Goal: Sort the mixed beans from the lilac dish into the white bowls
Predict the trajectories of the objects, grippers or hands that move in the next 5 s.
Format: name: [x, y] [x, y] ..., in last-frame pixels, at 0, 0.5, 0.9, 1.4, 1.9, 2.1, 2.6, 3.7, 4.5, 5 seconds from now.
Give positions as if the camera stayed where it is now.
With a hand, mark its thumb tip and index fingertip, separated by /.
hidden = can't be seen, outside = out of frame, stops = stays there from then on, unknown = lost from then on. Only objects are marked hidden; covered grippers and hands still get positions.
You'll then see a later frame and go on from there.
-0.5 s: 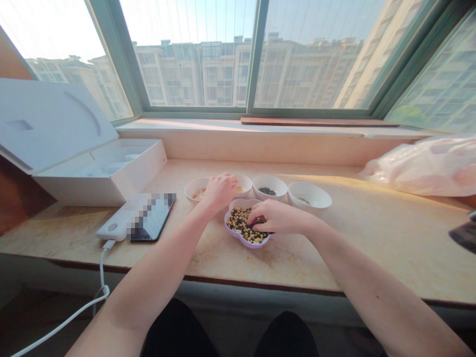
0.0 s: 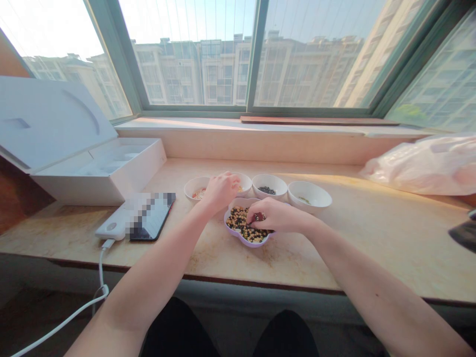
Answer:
black bean: [248, 223] [257, 192] hidden hidden hidden hidden hidden hidden hidden hidden
green mung bean: hidden hidden hidden hidden [257, 219] [255, 215] [254, 194] [303, 184] hidden hidden
left hand: [235, 185]/[239, 188] [244, 203]/[249, 209] [254, 230]/[266, 231] [253, 226]/[258, 233] [254, 225]/[257, 227] [254, 220]/[254, 223] [254, 195]/[253, 200] [245, 220]/[250, 227] [244, 201]/[254, 204] [228, 183]/[232, 182]
right hand: [257, 225]/[248, 228] [259, 194]/[255, 194] [270, 186]/[264, 183] [265, 186]/[262, 184] [264, 186]/[261, 183] [264, 186]/[261, 183] [252, 194]/[256, 206] [307, 189]/[303, 190] [291, 183]/[284, 183] unknown

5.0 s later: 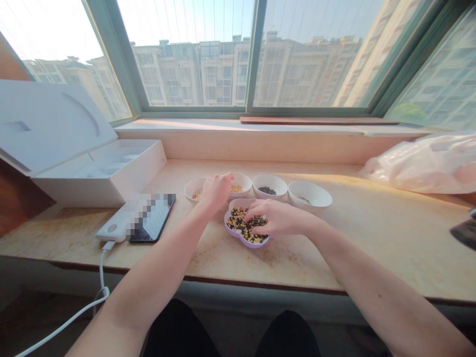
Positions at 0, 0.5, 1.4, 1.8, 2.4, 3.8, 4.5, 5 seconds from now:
yellow soybean: hidden hidden [250, 224] [255, 189] hidden hidden hidden hidden
pale bean: hidden hidden hidden hidden [249, 220] [255, 193] hidden hidden
left hand: [228, 183]/[232, 182] [231, 183]/[234, 182] [231, 182]/[233, 182] [259, 197]/[262, 197] [239, 181]/[241, 189] [258, 198]/[257, 202] [210, 183]/[212, 188] [205, 190]/[206, 191]

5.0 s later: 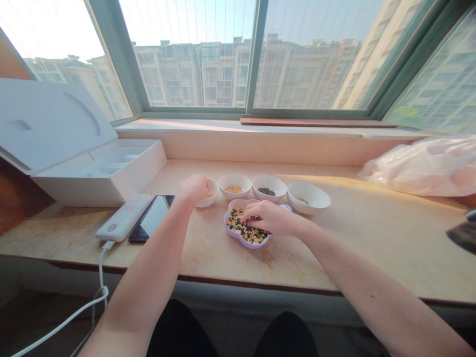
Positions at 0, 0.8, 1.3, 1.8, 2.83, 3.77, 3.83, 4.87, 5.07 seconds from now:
yellow soybean: hidden [244, 215] [253, 191] [248, 191] hidden hidden hidden hidden hidden
left hand: [205, 190]/[206, 191] [218, 183]/[218, 185] [248, 193]/[252, 197] [249, 189]/[252, 194] [231, 183]/[233, 186] [250, 195]/[258, 197] [251, 196]/[259, 198] [233, 182]/[234, 184] [234, 183]/[235, 185]
right hand: [248, 224]/[240, 228] [247, 218]/[241, 219] [247, 200]/[251, 192] [248, 197]/[247, 187] [247, 229]/[241, 230] [252, 189]/[254, 202] [254, 187]/[257, 201] [248, 231]/[244, 228] [250, 226]/[243, 228]

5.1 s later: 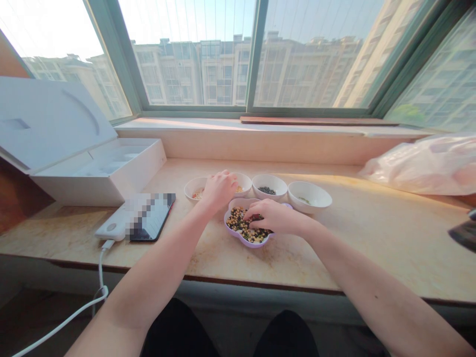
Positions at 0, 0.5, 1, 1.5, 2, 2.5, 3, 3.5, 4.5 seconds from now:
yellow soybean: hidden hidden [245, 216] [255, 187] hidden hidden hidden hidden hidden
yellow soybean: hidden hidden hidden hidden hidden hidden [252, 220] [249, 195] hidden
left hand: [234, 182]/[235, 184] [235, 183]/[236, 186] [238, 185]/[241, 189] [255, 191]/[258, 194] [236, 181]/[235, 189] [233, 181]/[234, 185] [234, 182]/[234, 185] [246, 184]/[252, 188] [230, 179]/[231, 185]
right hand: [250, 225]/[244, 227] [249, 223]/[246, 227] [247, 218]/[245, 221] [255, 184]/[256, 200] [250, 228]/[250, 224] [257, 225]/[256, 230] [254, 222]/[250, 227] [250, 199]/[245, 202] [252, 231]/[251, 223]

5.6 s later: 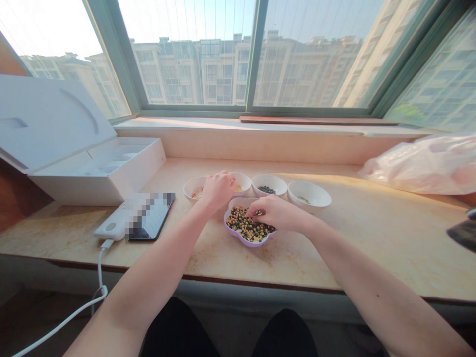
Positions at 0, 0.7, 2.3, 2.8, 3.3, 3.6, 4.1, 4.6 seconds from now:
left hand: [232, 181]/[233, 188] [256, 193]/[260, 195] [233, 181]/[238, 181] [236, 183]/[243, 183] [252, 222]/[254, 221] [258, 214]/[254, 216] [255, 193]/[256, 196] [230, 182]/[230, 186]
right hand: [256, 218]/[248, 223] [253, 188]/[254, 183] [258, 227]/[246, 230] [248, 211]/[249, 210] [258, 187]/[261, 182] [258, 185]/[262, 180] [254, 188]/[253, 185] [258, 217]/[249, 222]

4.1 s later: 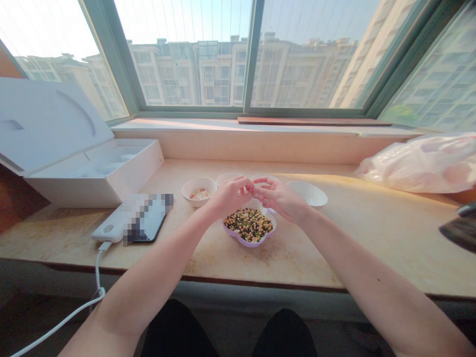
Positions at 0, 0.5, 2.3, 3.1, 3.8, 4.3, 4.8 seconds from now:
black bean: hidden hidden hidden [252, 192] [268, 184] hidden hidden
left hand: [252, 193]/[254, 196] [228, 182]/[228, 187] unknown
right hand: [251, 188]/[250, 185] [256, 217]/[247, 222] [262, 186]/[263, 183] [249, 192]/[251, 200] [267, 185]/[264, 181] [263, 186]/[263, 181] [262, 186]/[261, 182]

